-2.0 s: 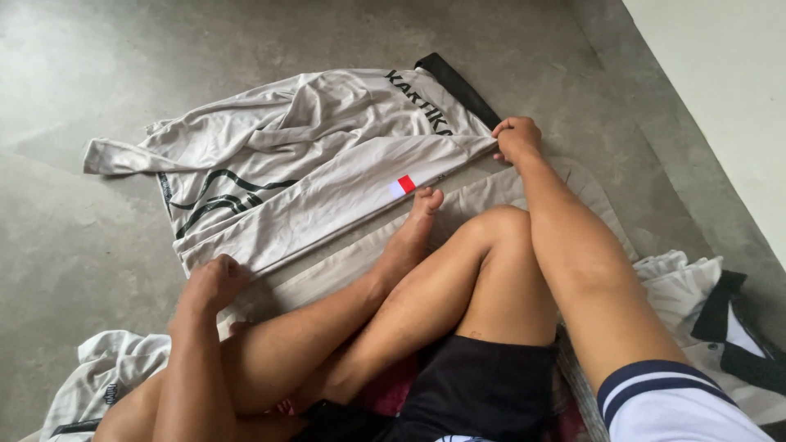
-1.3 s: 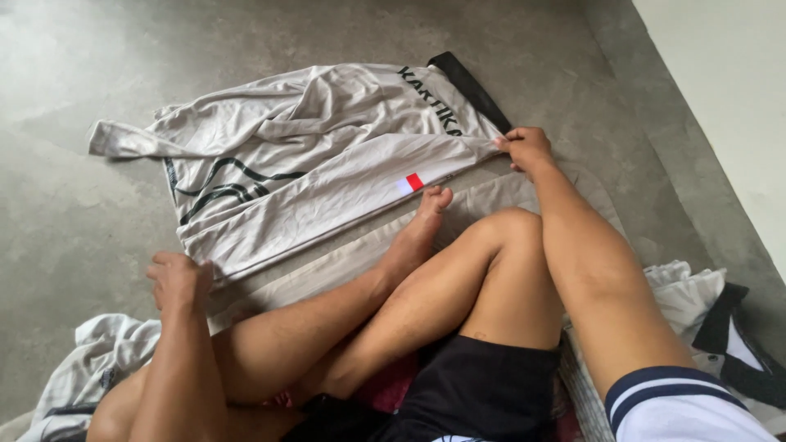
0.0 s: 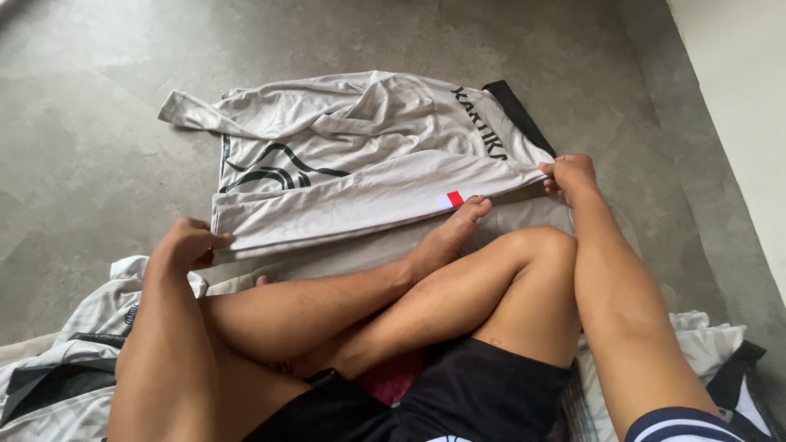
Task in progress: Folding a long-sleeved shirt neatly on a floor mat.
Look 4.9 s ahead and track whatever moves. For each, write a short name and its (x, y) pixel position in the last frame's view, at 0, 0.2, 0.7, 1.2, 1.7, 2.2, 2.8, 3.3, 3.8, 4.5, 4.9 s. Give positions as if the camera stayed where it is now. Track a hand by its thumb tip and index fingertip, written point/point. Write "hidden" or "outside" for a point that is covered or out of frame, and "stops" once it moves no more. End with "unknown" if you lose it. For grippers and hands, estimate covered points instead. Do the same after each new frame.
light gray long-sleeved shirt with black collar: (368, 160) (367, 164) (362, 176) (357, 176) (352, 170) (359, 178) (359, 173) (351, 166) (356, 170) (353, 160) (353, 153)
left hand: (226, 237)/(214, 238) (226, 241)/(216, 242) (223, 231)/(194, 226) (236, 167)/(208, 173) (197, 86)/(188, 96) (274, 114)/(276, 83) (236, 133)/(232, 121) (208, 117)/(207, 112) (205, 113)/(196, 113) (200, 105)/(193, 102) (198, 106)/(195, 103)
right hand: (547, 170)/(550, 168) (549, 169)/(551, 167) (532, 160)/(550, 153) (468, 150)/(467, 126) (449, 134)/(445, 111) (454, 138)/(451, 105) (427, 89)/(426, 78) (434, 59)/(433, 53) (445, 69)/(441, 64) (453, 82)/(442, 73) (487, 41)/(486, 29)

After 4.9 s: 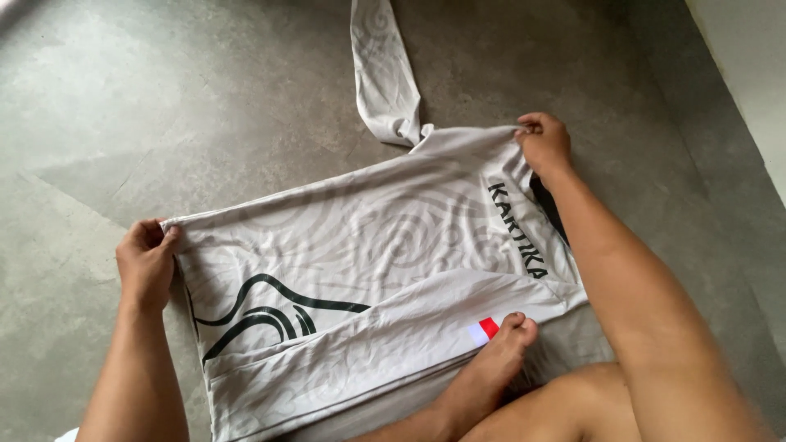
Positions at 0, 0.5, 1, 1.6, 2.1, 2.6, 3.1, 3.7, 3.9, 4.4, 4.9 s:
light gray long-sleeved shirt with black collar: (368, 276) (370, 274) (370, 272) (371, 267) (369, 273) (374, 284) (373, 291) stops
left hand: (175, 230)/(171, 225) (162, 224)/(165, 219) (157, 224)/(158, 220) (155, 222)/(156, 220) (157, 221)/(160, 214) (173, 229)/(171, 226) (178, 234)/(176, 231) (174, 235)/(172, 233) (176, 231)/(173, 232) (175, 235)/(173, 232) (161, 244)/(158, 237)
right hand: (522, 138)/(520, 123) (517, 113)/(513, 110) (533, 184)/(519, 143) (534, 177)/(537, 153) (514, 136)/(515, 120) (411, 131)/(419, 106) (486, 181)/(492, 187) (452, 137)/(450, 127) (543, 138)/(550, 122) (538, 222)/(547, 200) (494, 182)/(483, 168)

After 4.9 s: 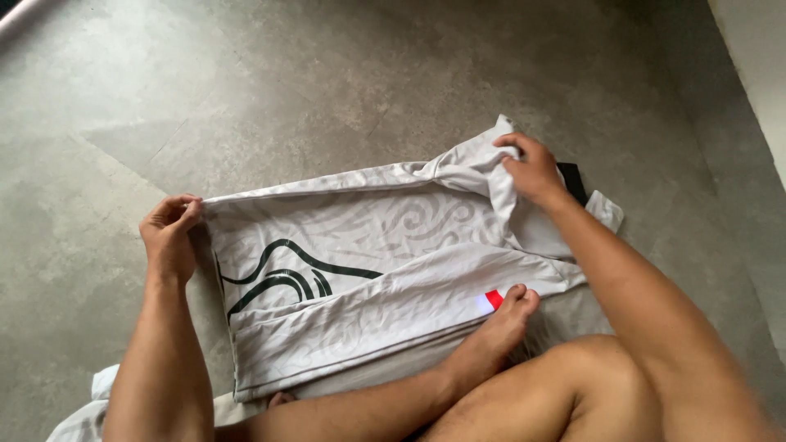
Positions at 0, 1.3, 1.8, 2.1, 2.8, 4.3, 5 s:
left hand: (195, 207)/(193, 200) (225, 268)/(195, 253) (225, 272)/(222, 254) (222, 275)/(216, 252) (219, 270)/(213, 249) (220, 277)/(205, 235) (180, 284)/(173, 241)
right hand: (508, 161)/(497, 147) (522, 192)/(524, 170) (535, 170)/(535, 160) (544, 181)/(543, 161) (544, 188)/(550, 154) (474, 214)/(473, 195) (443, 234)/(441, 211)

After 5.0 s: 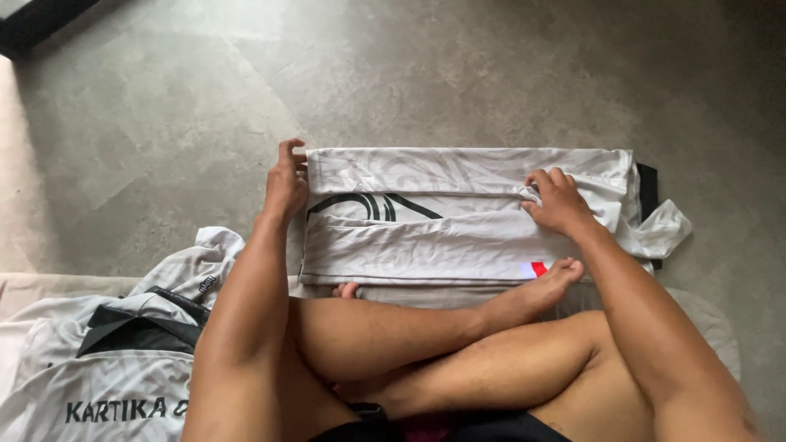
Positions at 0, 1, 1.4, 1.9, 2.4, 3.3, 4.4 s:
left hand: (296, 181)/(301, 143) (306, 174)/(301, 172) (301, 171)/(300, 158) (305, 178)/(306, 150) (309, 175)/(308, 156) (297, 151)/(295, 157) (323, 196)/(295, 161)
right hand: (526, 207)/(530, 185) (533, 208)/(535, 199) (525, 214)/(522, 201) (525, 215)/(524, 204) stops

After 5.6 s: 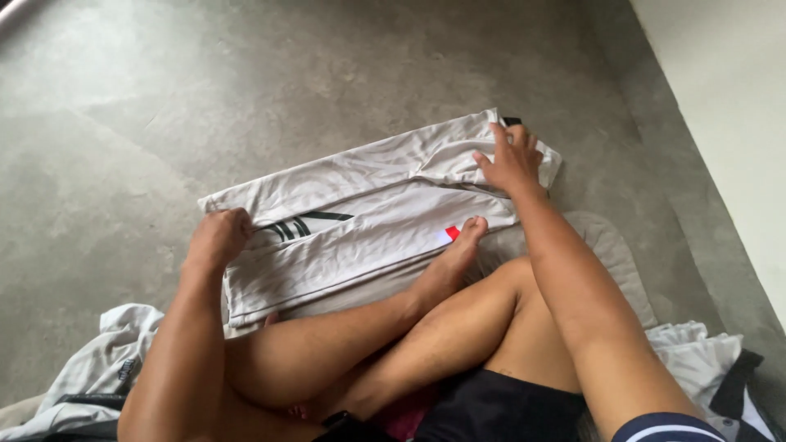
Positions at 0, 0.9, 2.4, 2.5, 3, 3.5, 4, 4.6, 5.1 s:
left hand: (245, 234)/(245, 232) (254, 222)/(250, 210) (257, 258)/(261, 223) (278, 260)/(258, 229) (251, 243)/(247, 241) (226, 229)/(209, 234) (199, 223)/(172, 219) (219, 226)/(170, 213) (395, 241)/(392, 231)
right hand: (477, 158)/(492, 129) (482, 150)/(472, 142) (461, 148)/(465, 142) (463, 143)/(470, 137) (469, 145)/(477, 133) (478, 138)/(486, 135) (482, 134)/(489, 114) (479, 136)/(485, 129) (463, 151)/(456, 140)

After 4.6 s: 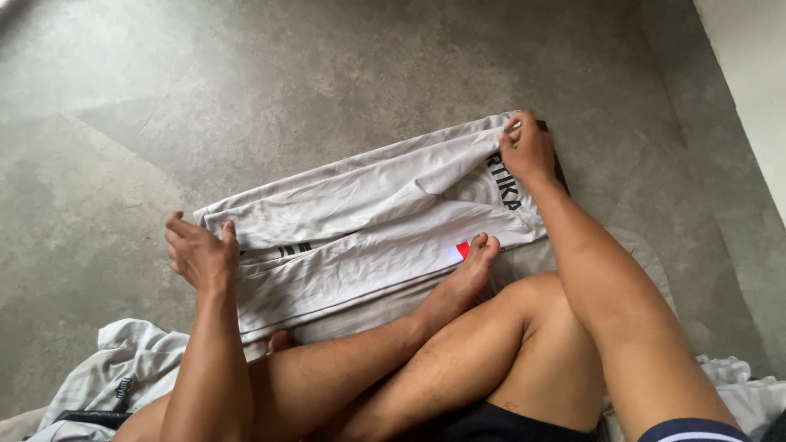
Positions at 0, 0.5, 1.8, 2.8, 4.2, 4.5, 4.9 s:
left hand: (229, 227)/(180, 214) (409, 249)/(406, 239) (346, 237)/(328, 189) (230, 246)/(195, 235) (220, 245)/(210, 247) (232, 249)/(214, 245) (222, 248)/(216, 242)
right hand: (503, 138)/(510, 131) (485, 155)/(477, 142) (491, 153)/(494, 126) (490, 147)/(494, 125) (472, 149)/(468, 142) (454, 167)/(451, 159) (452, 169)/(448, 159)

